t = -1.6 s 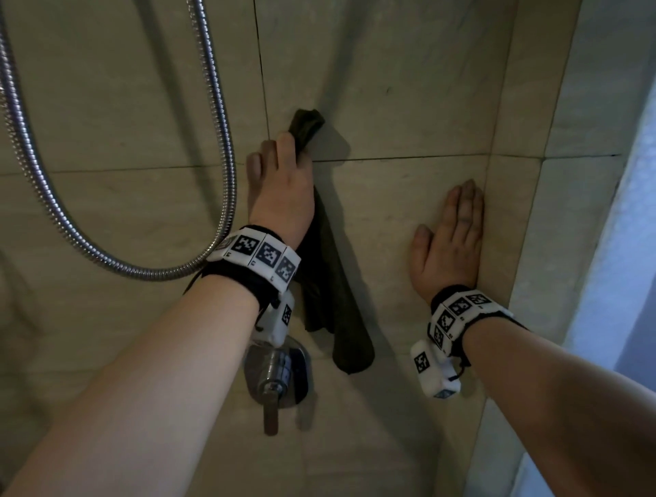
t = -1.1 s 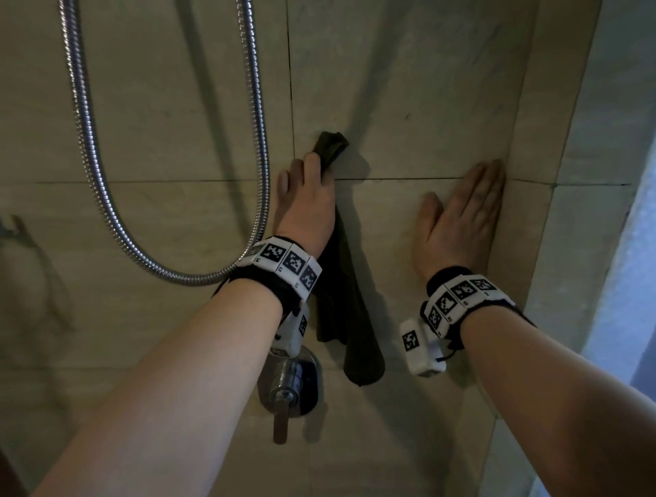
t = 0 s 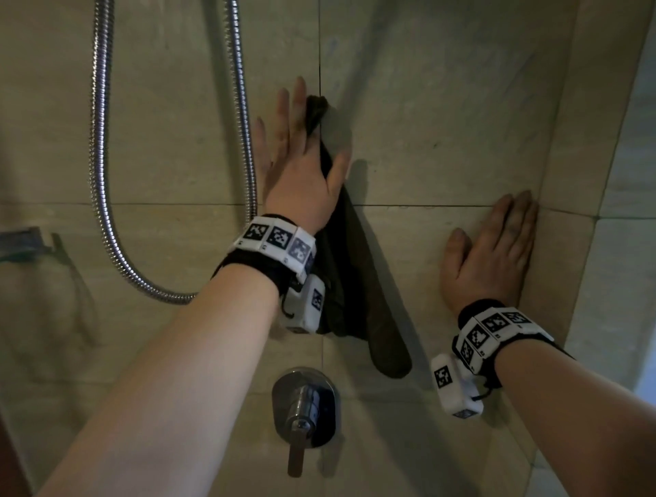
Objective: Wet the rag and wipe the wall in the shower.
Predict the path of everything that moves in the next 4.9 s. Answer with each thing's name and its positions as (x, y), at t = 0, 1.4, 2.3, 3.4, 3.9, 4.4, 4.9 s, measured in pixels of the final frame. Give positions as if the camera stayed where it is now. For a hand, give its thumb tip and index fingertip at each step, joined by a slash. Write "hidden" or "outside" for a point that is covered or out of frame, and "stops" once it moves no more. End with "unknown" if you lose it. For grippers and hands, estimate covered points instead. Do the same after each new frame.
dark green rag: (346, 251) (355, 155) (367, 96) (354, 124) (359, 116) (367, 112) (400, 134)
left hand: (345, 148)/(317, 115) (363, 33)/outside outside outside (350, 23)/outside (354, 7)/outside (429, 32)/outside

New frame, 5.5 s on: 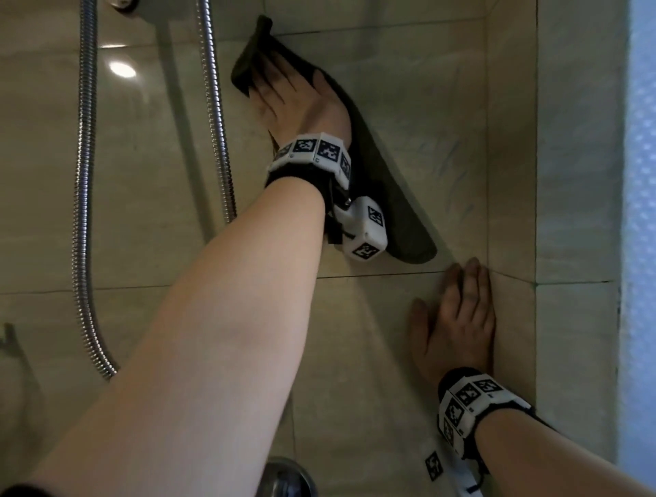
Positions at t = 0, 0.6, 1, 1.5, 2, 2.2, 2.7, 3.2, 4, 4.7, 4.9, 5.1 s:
dark green rag: (357, 154) (432, 151) (462, 156) (454, 207) (442, 264) (445, 270) (475, 233) (465, 282) (439, 135) (358, 214) (366, 231) (433, 230)
left hand: (313, 77)/(271, 56) (445, 73)/(436, 35) (481, 80)/(477, 42) (480, 142)/(476, 103) (455, 236)/(446, 219) (475, 211)/(474, 192) (454, 144)/(458, 163) (294, 153)/(276, 110) (287, 135)/(269, 91) (267, 143)/(266, 101) (273, 151)/(265, 110) (275, 149)/(264, 111)
right hand: (421, 298)/(459, 268) (421, 292)/(455, 266) (423, 293)/(458, 265) (412, 303)/(460, 260) (422, 330)/(460, 268) (463, 315)/(481, 246) (411, 245)/(444, 204) (423, 250)/(463, 232) (394, 115)/(417, 85) (310, 238)/(313, 216) (328, 259)/(324, 238) (384, 233)/(393, 210)

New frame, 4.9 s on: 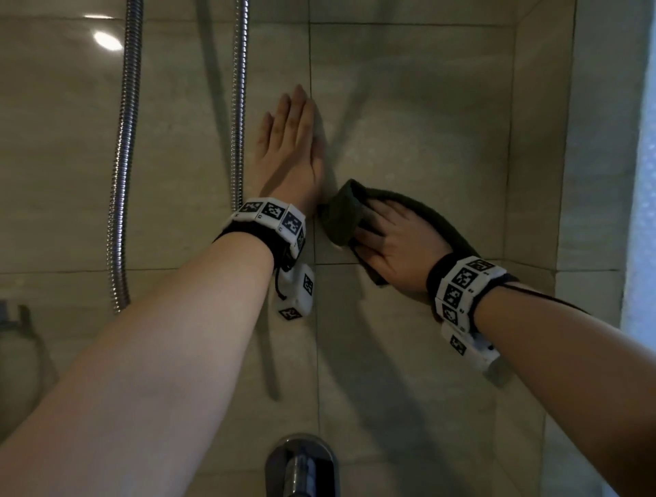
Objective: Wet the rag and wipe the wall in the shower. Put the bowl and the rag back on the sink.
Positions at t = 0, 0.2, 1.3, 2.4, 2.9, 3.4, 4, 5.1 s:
dark green rag: (395, 220) (459, 222) (366, 108) (477, 217) (352, 241) (290, 421) outside outside
left hand: (314, 138)/(305, 97) (315, 137)/(305, 98) (284, 123)/(284, 72) (303, 138)/(288, 99) (299, 199)/(309, 169) (280, 312)/(283, 342) outside outside
right hand: (358, 245)/(351, 226) (414, 223)/(417, 202) (325, 112)/(327, 80) (446, 188)/(467, 176) (340, 255)/(327, 244) (281, 369)/(267, 364) outside outside

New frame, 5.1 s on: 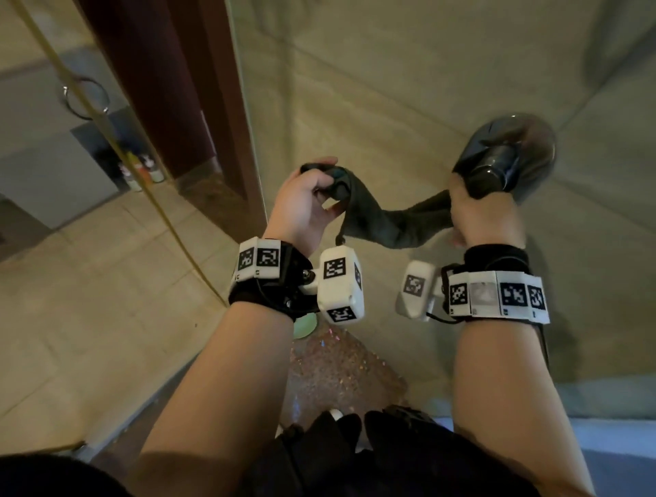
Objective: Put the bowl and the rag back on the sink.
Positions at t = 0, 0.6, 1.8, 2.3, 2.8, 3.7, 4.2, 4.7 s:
dark green rag: (387, 225) (344, 235) (45, 308) (43, 331) (187, 261) (301, 330) (311, 328) (314, 334)
left hand: (329, 185)/(338, 166) (304, 190)/(313, 172) (5, 302)/(2, 280) outside (172, 280)/(178, 283) (256, 318)/(259, 318) (284, 321)/(287, 326) (289, 326)/(288, 323)
right hand: (454, 172)/(462, 208) (365, 186)/(371, 205) (76, 333)/(55, 328) (19, 321)/(17, 313) (186, 269)/(194, 242) (306, 329)/(303, 327) (318, 327)/(318, 327) (320, 334)/(321, 332)

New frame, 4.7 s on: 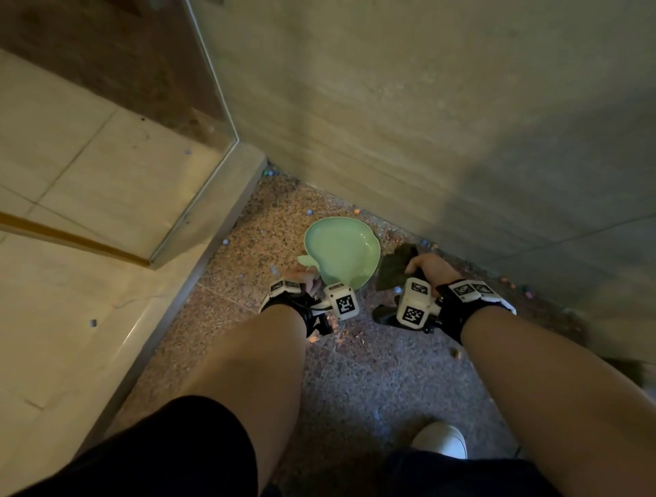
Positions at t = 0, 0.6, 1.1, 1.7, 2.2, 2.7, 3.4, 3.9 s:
dark green rag: (395, 279) (417, 265) hidden hidden hidden hidden hidden hidden
light green apple-shaped bowl: (342, 251) (322, 200) hidden hidden hidden hidden hidden hidden
left hand: (317, 272)/(315, 267) (285, 247)/(286, 264) unknown
right hand: (410, 275)/(415, 271) (436, 263)/(413, 258) unknown

